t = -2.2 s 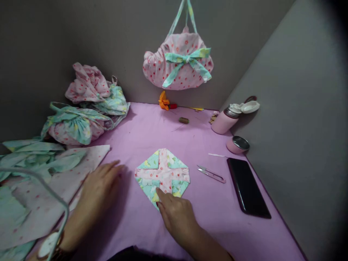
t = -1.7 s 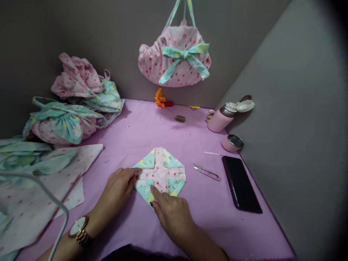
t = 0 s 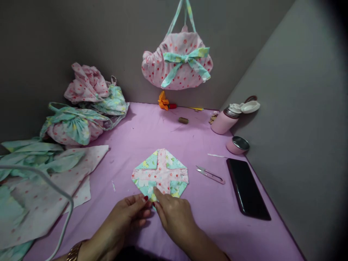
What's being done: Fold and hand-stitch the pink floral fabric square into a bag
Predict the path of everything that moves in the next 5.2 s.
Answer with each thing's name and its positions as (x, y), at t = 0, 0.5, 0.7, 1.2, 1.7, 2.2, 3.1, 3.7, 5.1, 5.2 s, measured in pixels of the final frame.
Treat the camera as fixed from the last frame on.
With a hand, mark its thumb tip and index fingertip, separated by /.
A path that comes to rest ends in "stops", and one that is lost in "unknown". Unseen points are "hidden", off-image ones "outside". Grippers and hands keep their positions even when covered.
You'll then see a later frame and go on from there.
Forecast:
sewing needle with thread: hidden hidden hidden (182, 193) (166, 210) (168, 209) (165, 210) (164, 210) hidden hidden
left hand: (151, 197)/(150, 202) (155, 189)/(154, 190) (158, 191)/(156, 191) (164, 205)/(162, 205) (163, 206)/(161, 207) (163, 205)/(160, 205) (162, 205)/(161, 205) (162, 205)/(160, 206) (163, 207)/(159, 207) (162, 209)/(159, 208)
right hand: (157, 204)/(154, 189) (165, 195)/(160, 186) (169, 190)/(165, 184) (185, 193)/(185, 198) (174, 212)/(165, 212) (174, 212)/(167, 212) (172, 214)/(164, 216) (170, 211)/(164, 216) (159, 211)/(157, 209) (159, 211)/(157, 209)

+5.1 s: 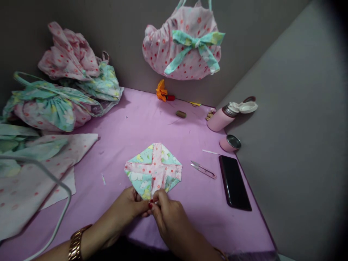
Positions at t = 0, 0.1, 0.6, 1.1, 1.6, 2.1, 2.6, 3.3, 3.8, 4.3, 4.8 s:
sewing needle with thread: hidden hidden hidden (189, 183) (166, 192) (167, 196) (157, 209) (155, 209) hidden hidden hidden
left hand: (158, 202)/(155, 202) (158, 204)/(154, 203) (156, 206)/(155, 201) (158, 205)/(153, 202) (154, 205)/(153, 199) (154, 202)/(151, 201) (154, 201)/(153, 200) (155, 203)/(153, 203) (155, 206)/(153, 203) (155, 203)/(153, 202) (157, 199)/(159, 192)
right hand: (154, 205)/(152, 203) (154, 206)/(151, 204) (157, 205)/(151, 208) (189, 180)/(187, 187) (169, 192)/(168, 195) (171, 197)/(169, 202) (163, 209)/(157, 215) (159, 213)/(153, 217) (157, 212)/(151, 216) (159, 208)/(153, 215) (159, 207)/(155, 213)

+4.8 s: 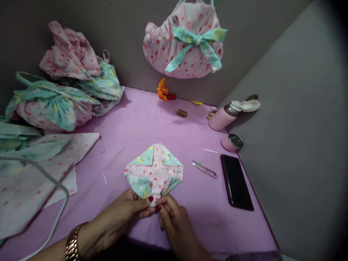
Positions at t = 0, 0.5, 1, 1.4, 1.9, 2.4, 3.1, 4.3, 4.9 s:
sewing needle with thread: hidden hidden hidden (164, 195) (171, 188) (178, 181) (166, 187) (161, 200) (155, 207)
left hand: (158, 198)/(160, 191) (159, 198)/(158, 196) (158, 200)/(156, 201) (157, 197)/(157, 196) (158, 200)/(156, 200) (157, 202)/(154, 200) (157, 199)/(153, 200) (151, 191)/(153, 195) (153, 196)/(152, 200)
right hand: (160, 206)/(156, 212) (161, 207)/(156, 210) (160, 204)/(155, 202) (168, 200)/(162, 198) (159, 197)/(156, 204) (181, 180)/(179, 187) (170, 187)/(167, 190) (166, 201)/(161, 203) (161, 207)/(158, 213)

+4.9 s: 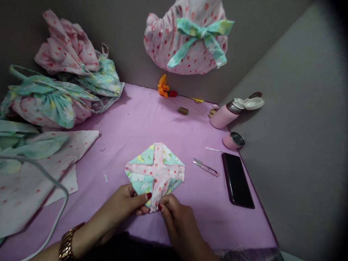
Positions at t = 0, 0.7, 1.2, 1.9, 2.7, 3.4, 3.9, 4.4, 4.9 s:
sewing needle with thread: (157, 205) hidden hidden hidden hidden (176, 188) (166, 192) (156, 204) (154, 205)
right hand: (163, 205)/(160, 211) (160, 210)/(157, 217) (159, 211)/(156, 217) (157, 208)/(155, 214) (155, 202)/(151, 202) (180, 186)/(177, 192) (172, 193)/(169, 196) (161, 205)/(158, 210) (160, 208)/(156, 208)

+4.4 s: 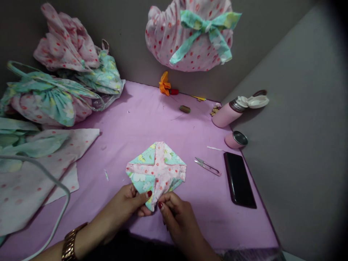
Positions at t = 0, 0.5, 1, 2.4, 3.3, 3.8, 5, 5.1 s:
sewing needle with thread: (157, 203) (156, 205) (167, 199) hidden (167, 208) stops
left hand: (156, 192)/(154, 198) (156, 192)/(154, 199) (155, 189)/(153, 194) (157, 201)/(153, 198) (157, 201)/(153, 203) (154, 194)/(150, 193) (168, 208)/(169, 222) (168, 207)/(167, 223)
right hand: (162, 205)/(159, 210) (162, 208)/(158, 207) (172, 198)/(167, 202) (157, 215)/(156, 214) (173, 209)/(168, 208) (174, 207)/(167, 203) (175, 209)/(173, 206) (172, 207)/(170, 207)

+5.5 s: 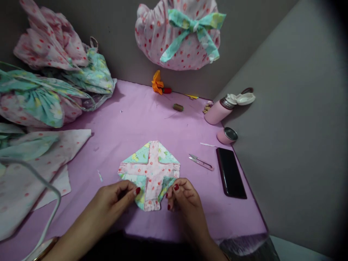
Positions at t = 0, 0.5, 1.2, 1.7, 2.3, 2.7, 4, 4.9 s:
sewing needle with thread: (172, 186) (165, 189) (152, 201) (149, 205) hidden hidden hidden hidden
left hand: (141, 191)/(137, 202) (140, 194)/(140, 203) (148, 191)/(146, 197) (150, 196)/(147, 199) (148, 197)/(145, 200) (148, 196)/(147, 199) (148, 194)/(147, 200) (151, 201)/(149, 201)
right hand: (175, 184)/(175, 190) (168, 189)/(165, 191) (158, 201)/(154, 209) (157, 205)/(153, 213) (155, 209)/(149, 216) (154, 208)/(149, 214) (151, 204)/(146, 212) (149, 200)/(143, 203)

